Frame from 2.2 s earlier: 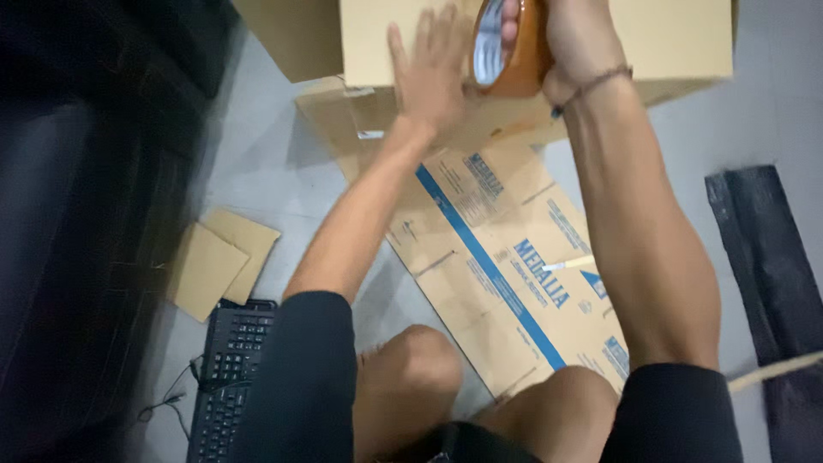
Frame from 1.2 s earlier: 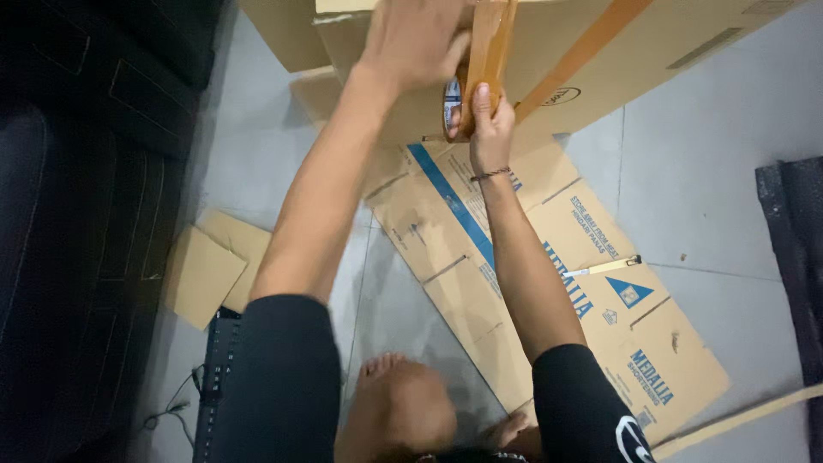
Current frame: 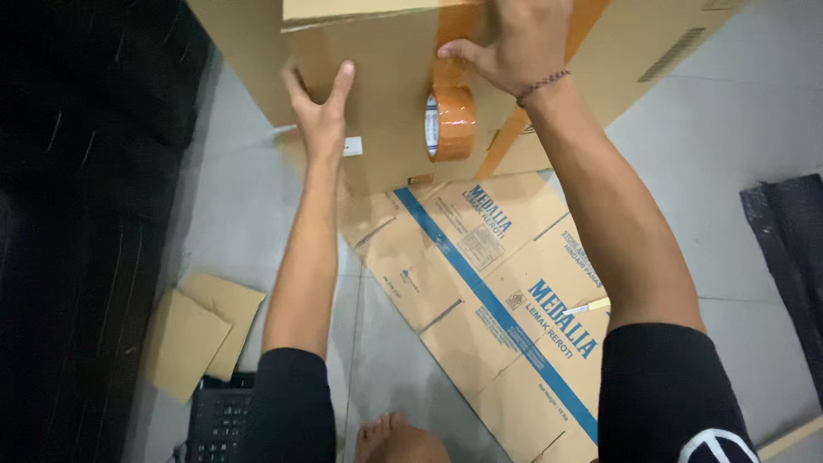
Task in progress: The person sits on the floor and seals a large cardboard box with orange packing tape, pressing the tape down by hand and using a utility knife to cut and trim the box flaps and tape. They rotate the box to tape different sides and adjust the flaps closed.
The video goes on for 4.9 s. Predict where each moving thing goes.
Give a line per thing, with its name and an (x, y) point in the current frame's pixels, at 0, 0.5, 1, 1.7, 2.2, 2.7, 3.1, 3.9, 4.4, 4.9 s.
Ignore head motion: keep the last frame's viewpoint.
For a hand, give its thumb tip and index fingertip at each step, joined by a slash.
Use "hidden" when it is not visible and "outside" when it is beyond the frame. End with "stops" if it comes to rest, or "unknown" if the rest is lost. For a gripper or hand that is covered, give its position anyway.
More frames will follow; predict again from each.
large Dell cardboard box: (489, 77) (487, 67) (512, 122) (490, 345) (464, 246) (460, 260) (462, 278) stops
orange packing tape roll: (450, 125) (450, 125) (450, 125) (450, 125) (450, 125) (450, 125) (425, 201) (416, 413) (407, 458) (410, 436)
left hand: (345, 66)/(303, 51) (369, 81)/(360, 69) (350, 163)/(335, 125) (305, 303)/(296, 266) (340, 159)/(340, 149) (357, 191)/(352, 194) (409, 337)/(399, 277) (394, 372)/(392, 307) (395, 375)/(388, 299) (389, 387)/(404, 374)

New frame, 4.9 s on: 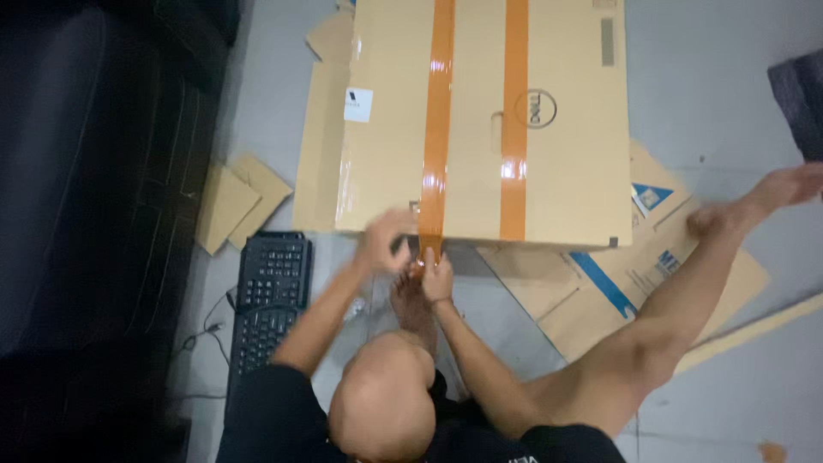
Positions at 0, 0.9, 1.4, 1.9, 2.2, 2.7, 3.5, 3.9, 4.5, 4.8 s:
orange packing tape roll: (427, 268) (429, 281) (433, 274) (430, 286) (428, 284) (422, 275) (428, 267) (427, 273) (421, 283) (441, 272)
cream utility knife: (631, 197) (631, 197) (631, 197) (631, 197) (631, 197) (612, 178) (569, 255) (472, 244) (520, 263) (607, 287)
left hand: (410, 240)/(423, 222) (433, 271)/(429, 251) (430, 251)/(434, 243) (439, 266)/(445, 266) (424, 252)/(437, 259) (413, 249)/(429, 259) (413, 238)/(434, 240) (429, 244)/(427, 239) (431, 260)/(431, 255) (455, 246)/(461, 241)
right hand: (428, 236)/(422, 247) (427, 252)/(423, 217) (436, 258)/(427, 247) (431, 254)/(427, 215) (427, 248)/(439, 235) (637, 174)/(639, 168) (540, 260)/(551, 248) (448, 246)/(454, 241) (494, 259)/(499, 255) (595, 260)/(589, 262)

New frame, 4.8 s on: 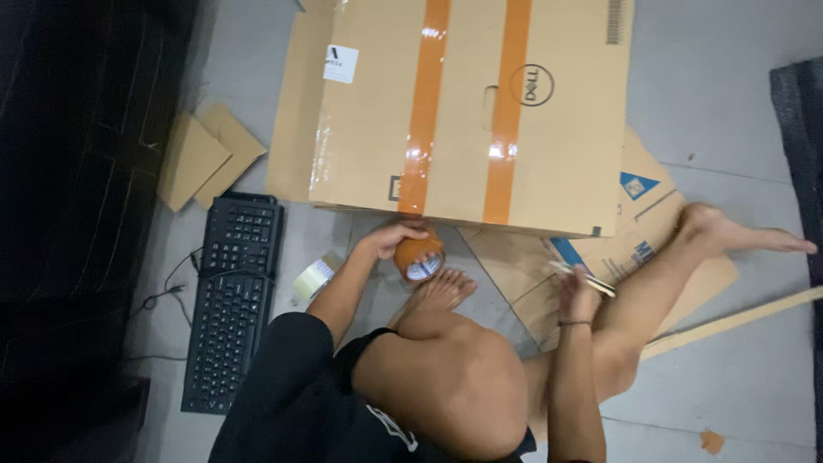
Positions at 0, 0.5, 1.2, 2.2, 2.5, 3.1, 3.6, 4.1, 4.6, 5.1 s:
large Dell cardboard box: (469, 103) (469, 103) (469, 103) (475, 92) (472, 91) (528, 51) outside (655, 63) (676, 57) (717, 69)
orange packing tape roll: (419, 256) (479, 282) (688, 449) (625, 453) stops
cream utility knife: (586, 279) (540, 270) stops
left hand: (437, 228)/(444, 223) (483, 277)/(486, 258) (382, 231)/(394, 232) (307, 179)/(323, 158) (317, 182)/(326, 164) (374, 116)/(351, 90) outside outside outside (390, 13)/outside
right hand: (578, 252)/(571, 253) (472, 266)/(478, 254) (700, 434)/(706, 446) (587, 162)/(621, 163) (580, 173)/(613, 185) (763, 186)/(756, 201) outside outside outside outside

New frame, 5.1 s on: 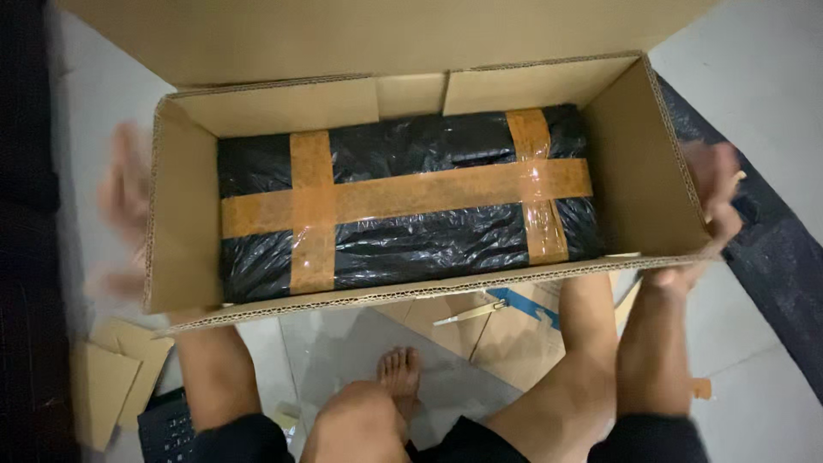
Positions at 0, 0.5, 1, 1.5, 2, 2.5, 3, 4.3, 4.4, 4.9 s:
large Dell cardboard box: (411, 193) (413, 191) (415, 191) (419, 181) (422, 177) (424, 179) (408, 186) (360, 201) (357, 213) (357, 245)
cream utility knife: (472, 313) (472, 313) (472, 313) (472, 313) (464, 309) (482, 313) (657, 79) (526, 333) (509, 351) (541, 372)
left hand: (167, 244)/(165, 196) (193, 342)/(169, 303) (214, 290)/(166, 291) (222, 289)/(191, 282) (191, 315)/(184, 277) (162, 255)/(181, 270) (174, 311)/(137, 277) (390, 358)/(382, 286) (427, 325)/(417, 274) (457, 317)/(430, 272)
right hand: (668, 275)/(693, 215) (679, 232)/(686, 232) (670, 189)/(674, 212) (673, 231)/(668, 231) (476, 304)/(474, 294) (485, 323)/(489, 319) (615, 60)/(602, 68) (519, 346)/(506, 306) (519, 355)/(502, 334) (521, 362)/(525, 336)

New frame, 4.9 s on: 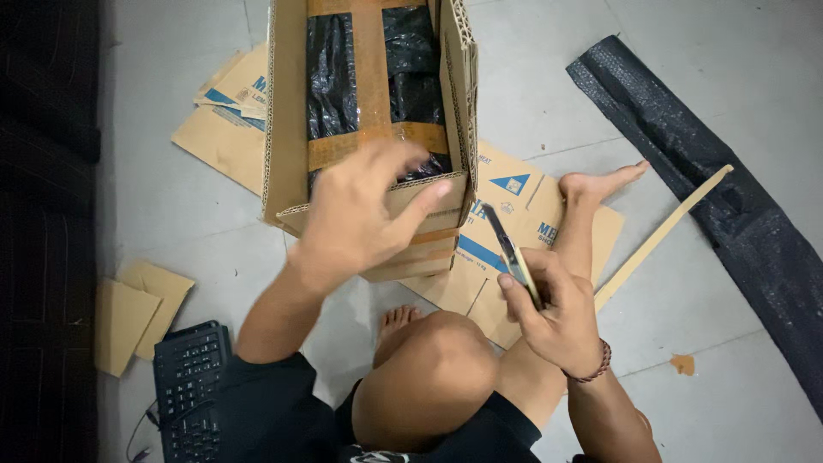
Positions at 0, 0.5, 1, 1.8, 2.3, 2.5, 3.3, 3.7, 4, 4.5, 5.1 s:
cream utility knife: (518, 268) (504, 230) (534, 285) (518, 224) (498, 205) (501, 201) (503, 197) (503, 201) (504, 194) (503, 189) (498, 199)
left hand: (447, 186)/(428, 156) (585, 149)/(544, 124) (588, 166)/(546, 177) (426, 193)/(415, 177) (442, 188)/(426, 187) (442, 186)/(426, 184) (442, 186)/(424, 187) (443, 186)/(425, 189) (446, 188)/(425, 191) (450, 191)/(424, 199) (443, 181)/(419, 190)
right hand: (504, 275)/(509, 254) (500, 244)/(499, 204) (530, 316)/(528, 277) (527, 255)/(512, 233) (500, 229)/(498, 220) (501, 225)/(505, 208) (506, 226)/(516, 209) (510, 230)/(528, 226) (515, 228)/(526, 205) (518, 229)/(533, 214) (507, 237)/(527, 222)

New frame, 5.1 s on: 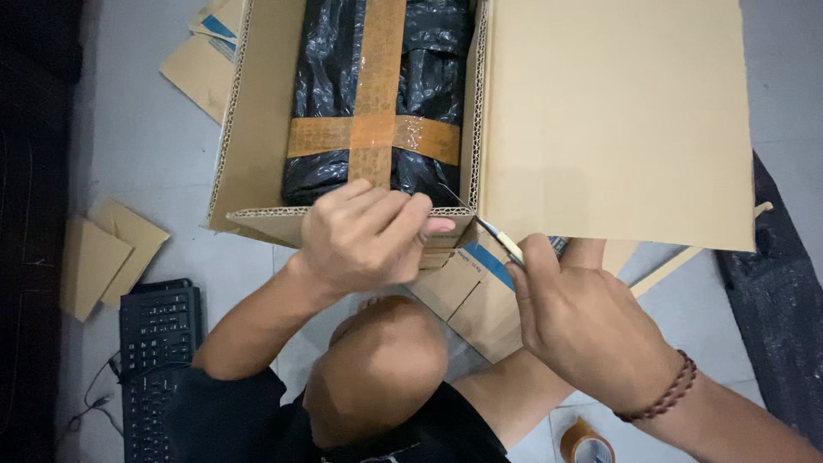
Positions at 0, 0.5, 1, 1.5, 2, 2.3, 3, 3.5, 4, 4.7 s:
large Dell cardboard box: (366, 116) (365, 113) (366, 119) (371, 87) (412, 167) (406, 169) (389, 208) (393, 206) (393, 208) (394, 221)
cream utility knife: (509, 247) (518, 263) (519, 262) (547, 312) (612, 410) (588, 419) (567, 443) (576, 462) (573, 462) outside
left hand: (445, 210)/(413, 215) (446, 209)/(418, 207) (451, 215)/(425, 206) (422, 262)/(427, 221) (399, 358)/(393, 345) (386, 365)/(380, 348) (363, 429)/(361, 402) (366, 416)/(368, 402) (370, 423)/(368, 406) (376, 438)/(368, 420)
right hand: (512, 277)/(539, 264) (517, 288)/(537, 271) (521, 296)/(543, 286) (560, 341)/(580, 313) (610, 436)/(628, 425) (590, 453)/(614, 439) outside outside outside outside

